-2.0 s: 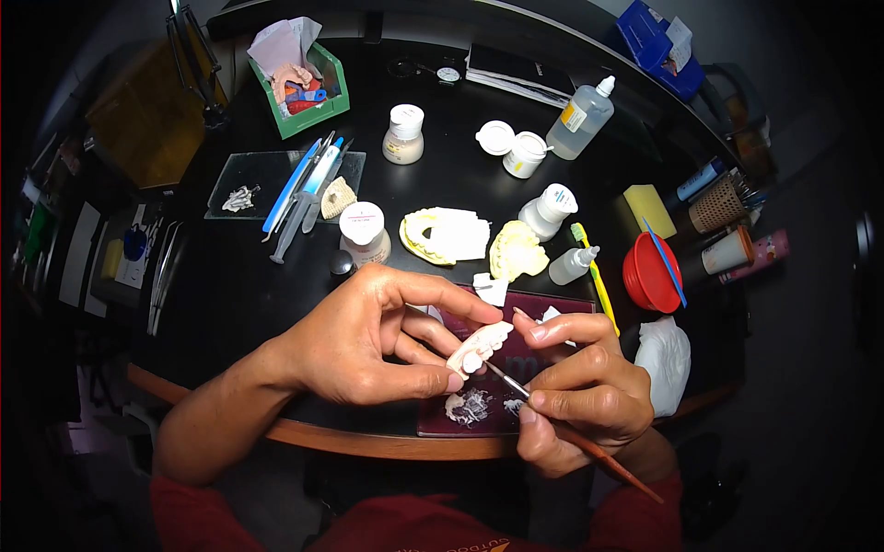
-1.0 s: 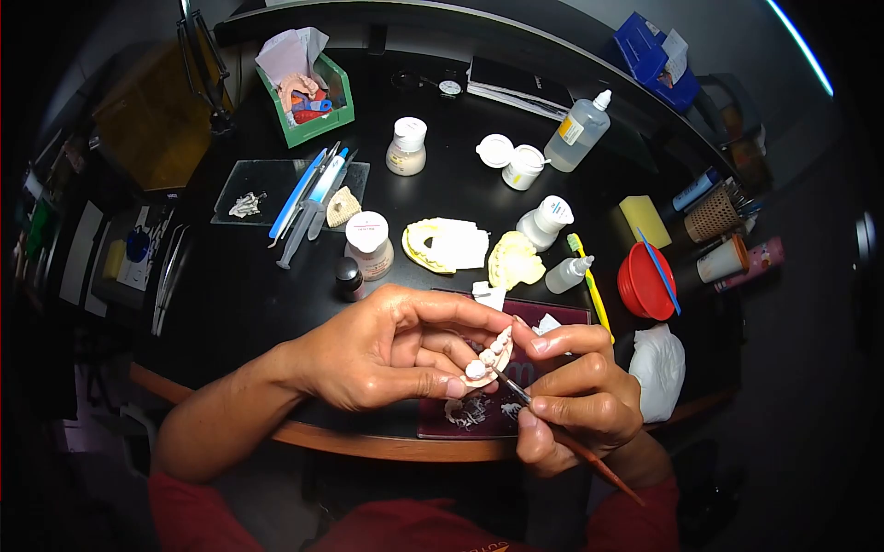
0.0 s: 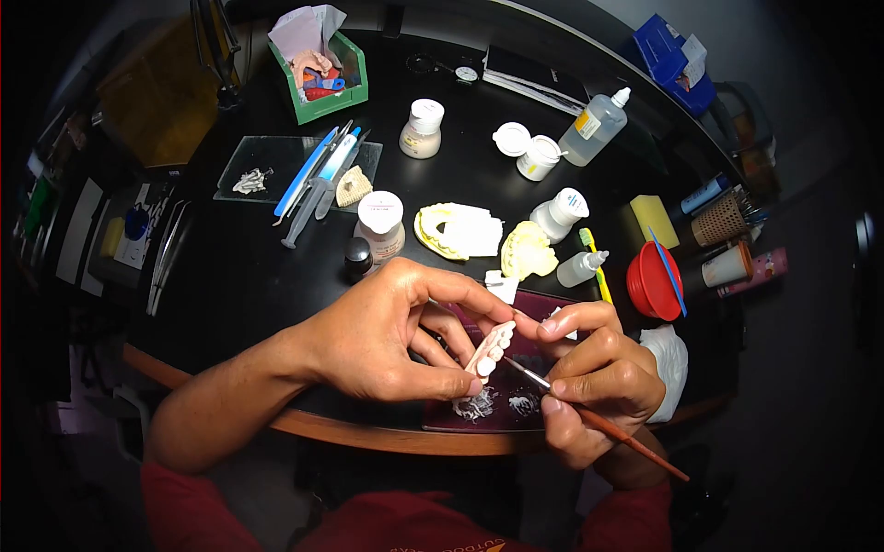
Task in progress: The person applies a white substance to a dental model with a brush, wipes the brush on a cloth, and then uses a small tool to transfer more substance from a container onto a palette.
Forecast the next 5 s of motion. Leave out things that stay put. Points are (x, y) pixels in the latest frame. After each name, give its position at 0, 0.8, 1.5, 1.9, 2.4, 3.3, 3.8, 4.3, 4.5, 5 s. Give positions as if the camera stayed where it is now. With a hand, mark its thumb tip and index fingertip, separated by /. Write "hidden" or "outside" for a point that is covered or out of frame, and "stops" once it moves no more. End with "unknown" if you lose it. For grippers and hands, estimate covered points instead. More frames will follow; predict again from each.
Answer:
pale pink partial dental model: (490, 352) (486, 348) (484, 345) (486, 345) (486, 345) (485, 322) (484, 320) (484, 323) (485, 324) (494, 345)
fine brush with reddish-brown handle: (597, 420) (584, 428) (580, 430) (580, 430) (581, 429) (617, 437) (580, 461) (578, 461) (578, 459) (565, 456)
left hand: (472, 389)/(505, 330) (471, 386)/(505, 324) (472, 384)/(503, 320) (471, 387)/(505, 319) (468, 383)/(506, 320) (476, 364)/(503, 286) (473, 363)/(498, 280) (473, 365)/(499, 282) (474, 366)/(501, 285) (493, 379)/(506, 305)
right hand: (541, 393)/(557, 389) (528, 402)/(537, 398) (524, 399)/(536, 396) (524, 399)/(537, 396) (525, 402)/(536, 398) (577, 416)/(592, 410) (536, 432)/(552, 429) (532, 430)/(548, 427) (535, 430)/(549, 428) (523, 423)/(555, 410)

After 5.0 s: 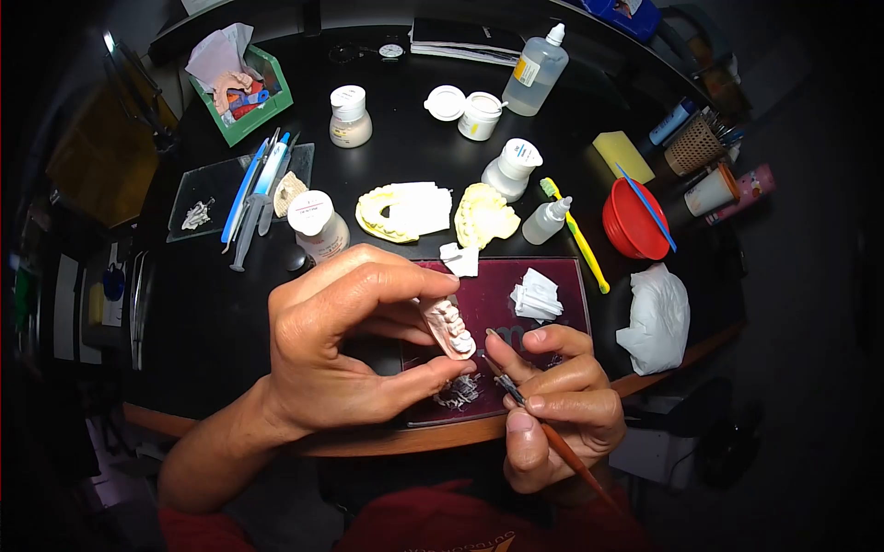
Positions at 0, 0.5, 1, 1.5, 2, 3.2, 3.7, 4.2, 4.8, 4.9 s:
fine brush with reddish-brown handle: (555, 440) (532, 446) (530, 450) (531, 452) (528, 451) (571, 443) (573, 443) (572, 442) (538, 446) (533, 446)
left hand: (460, 365)/(448, 282) (464, 367)/(444, 298) (463, 366)/(440, 304) (463, 366)/(440, 304) (461, 365)/(439, 303) (449, 351)/(435, 286) (446, 350)/(436, 283) (452, 351)/(439, 285) (456, 348)/(443, 292) (454, 352)/(442, 294)
right hand: (503, 408)/(532, 391) (480, 405)/(511, 403) (476, 403)/(506, 404) (476, 405)/(505, 406) (476, 403)/(501, 405) (532, 414)/(546, 411) (528, 410)/(541, 409) (529, 410)/(541, 409) (480, 401)/(509, 395) (479, 399)/(505, 397)

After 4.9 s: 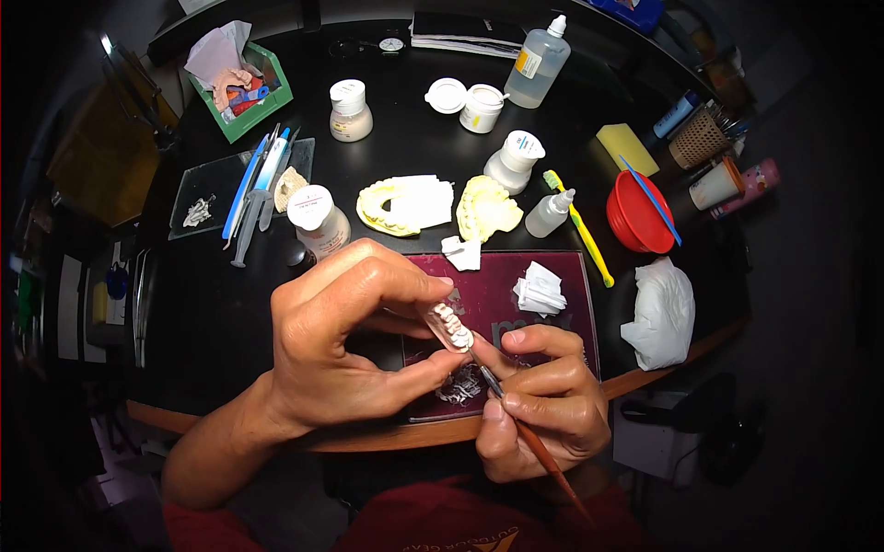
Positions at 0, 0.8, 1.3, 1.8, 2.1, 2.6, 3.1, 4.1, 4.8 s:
fine brush with reddish-brown handle: (535, 443) (525, 441) (523, 445) (525, 446) (525, 447) (526, 448) (528, 454) (581, 440) (578, 436)
right hand: (480, 395)/(507, 393) (482, 395)/(497, 393) (481, 395)/(493, 398) (473, 401)/(493, 402) (472, 400)/(492, 401) (473, 399)/(493, 400) (476, 402)/(496, 411) (532, 412)/(544, 407) (528, 408)/(541, 404)

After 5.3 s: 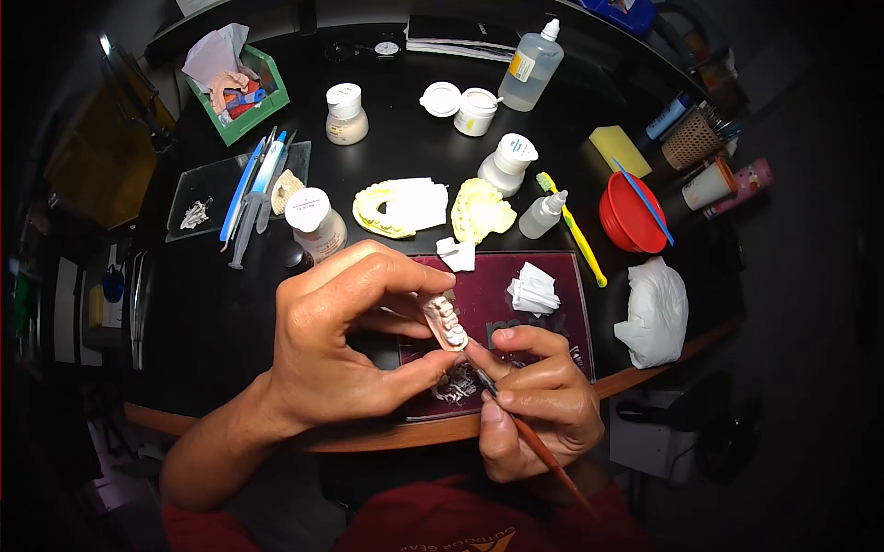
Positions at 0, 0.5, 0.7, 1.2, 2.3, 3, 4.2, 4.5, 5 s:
pale pink partial dental model: (446, 323) (444, 325) (444, 326) (443, 326) (445, 325) (439, 305) (441, 315) (440, 318) (443, 322)
fine brush with reddish-brown handle: (535, 442) (523, 440) (522, 441) (522, 441) (694, 226) (654, 404) (539, 432) stops
left hand: (452, 344)/(450, 284) (450, 345)/(449, 287) (448, 349)/(447, 285) (449, 345)/(450, 286) (451, 357)/(443, 286) (449, 336)/(440, 262) (445, 349)/(435, 275) (446, 352)/(436, 277) (447, 349)/(442, 286)
right hand: (482, 401)/(503, 389) (471, 394)/(492, 393) (469, 393)/(488, 391) (468, 393)/(487, 391) (657, 222)/(660, 226) (614, 368)/(630, 359) (476, 380)/(496, 376) (473, 379)/(493, 379) (471, 382)/(492, 383)

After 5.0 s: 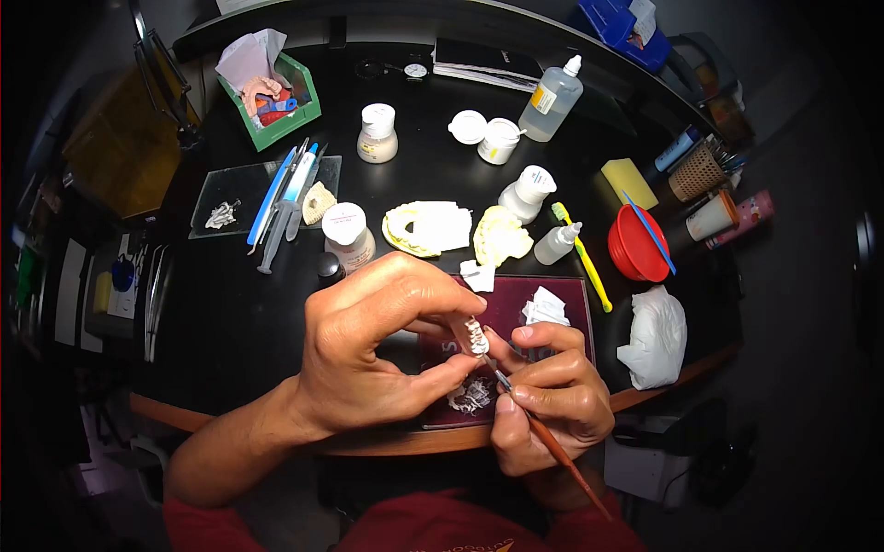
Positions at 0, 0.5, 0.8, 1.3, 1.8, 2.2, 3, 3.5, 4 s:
pale pink partial dental model: (472, 335) (471, 337) (472, 336) (471, 331) (468, 328) (468, 330) (451, 351) (454, 352) (489, 348)
fine brush with reddish-brown handle: (550, 440) (550, 440) (548, 440) (552, 440) (545, 440) (546, 441) (545, 397) (550, 391) (567, 381)
left hand: (473, 361)/(475, 303) (472, 359)/(478, 303) (472, 361)/(475, 303) (475, 365)/(469, 294) (469, 361)/(485, 287) (471, 355)/(483, 291) (474, 359)/(452, 329) (475, 359)/(454, 327) (474, 397)/(485, 317)
right hand: (492, 391)/(514, 391) (492, 390)/(512, 388) (494, 393)/(514, 391) (498, 392)/(519, 390) (492, 387)/(511, 388) (492, 390)/(512, 388) (490, 361)/(501, 342) (491, 360)/(503, 342) (519, 343)/(531, 328)

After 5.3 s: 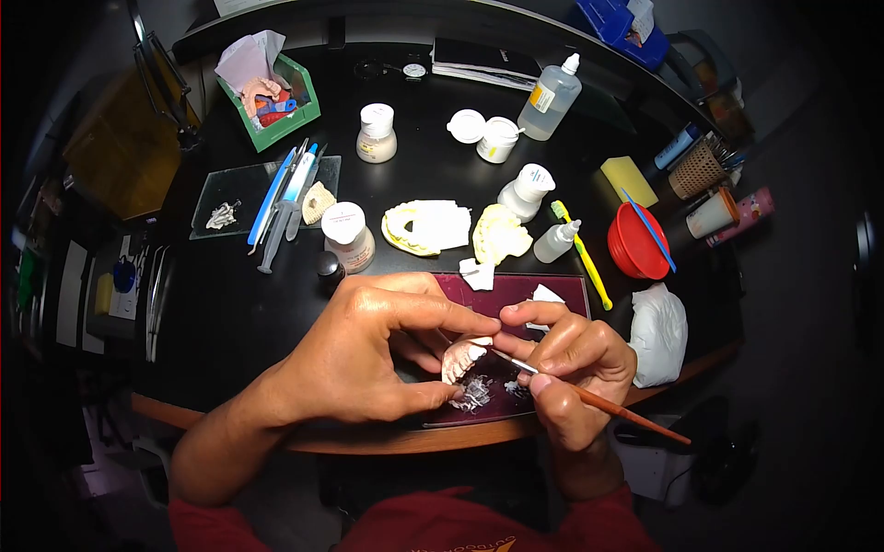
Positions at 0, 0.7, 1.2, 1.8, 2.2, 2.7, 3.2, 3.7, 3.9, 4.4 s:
right hand: (528, 375)/(549, 370) (516, 376)/(537, 374) (514, 376)/(532, 377) (513, 377)/(533, 376) (515, 374)/(537, 374) (518, 366)/(539, 368) stops

